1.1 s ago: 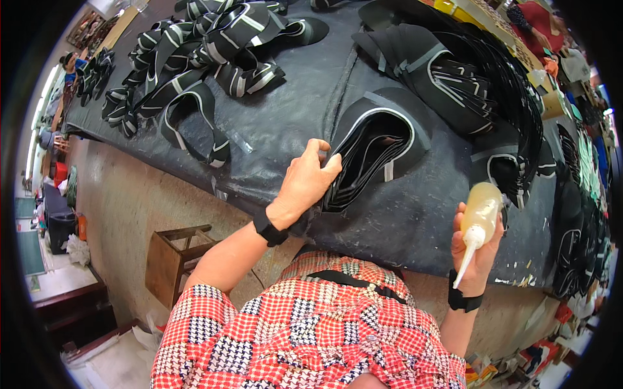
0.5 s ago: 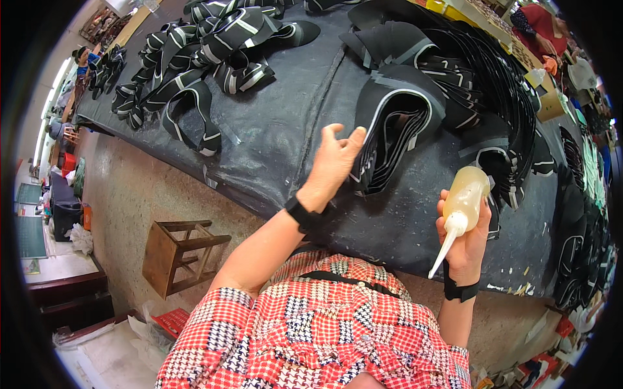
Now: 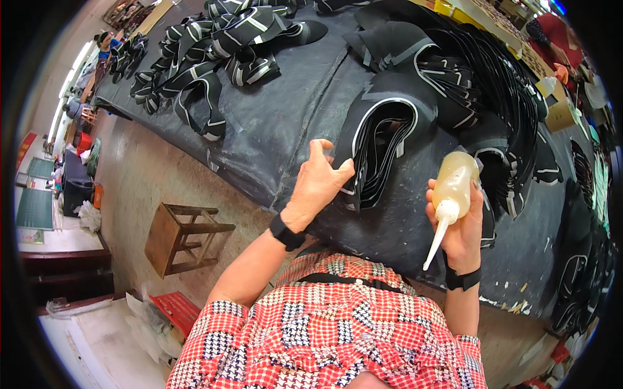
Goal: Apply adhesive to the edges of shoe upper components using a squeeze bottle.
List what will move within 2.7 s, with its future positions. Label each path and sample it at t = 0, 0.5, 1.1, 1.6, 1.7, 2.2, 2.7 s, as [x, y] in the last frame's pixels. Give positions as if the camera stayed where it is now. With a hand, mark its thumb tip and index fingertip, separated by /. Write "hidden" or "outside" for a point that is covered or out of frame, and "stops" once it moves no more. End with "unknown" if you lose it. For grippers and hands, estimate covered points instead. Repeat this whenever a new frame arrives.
translucent glue squeeze bottle: [454, 188] [434, 167] [454, 137] [450, 193] [455, 182] [464, 182] [451, 173]
black shoe upper with gray trim: [375, 92] [337, 142] [358, 99] [368, 122] [370, 119] [393, 111] [395, 128]
left hand: [346, 162]/[322, 145] [317, 170]/[320, 157] [360, 144]/[373, 156] [354, 129]/[386, 130] [358, 142]/[388, 146] [396, 199]/[404, 175] [397, 167]/[400, 157]
right hand: [476, 183]/[447, 174] [456, 157]/[426, 153] [477, 134]/[437, 129] [469, 190]/[422, 180] [476, 186]/[438, 169] [483, 179]/[455, 172] [474, 168]/[430, 167]

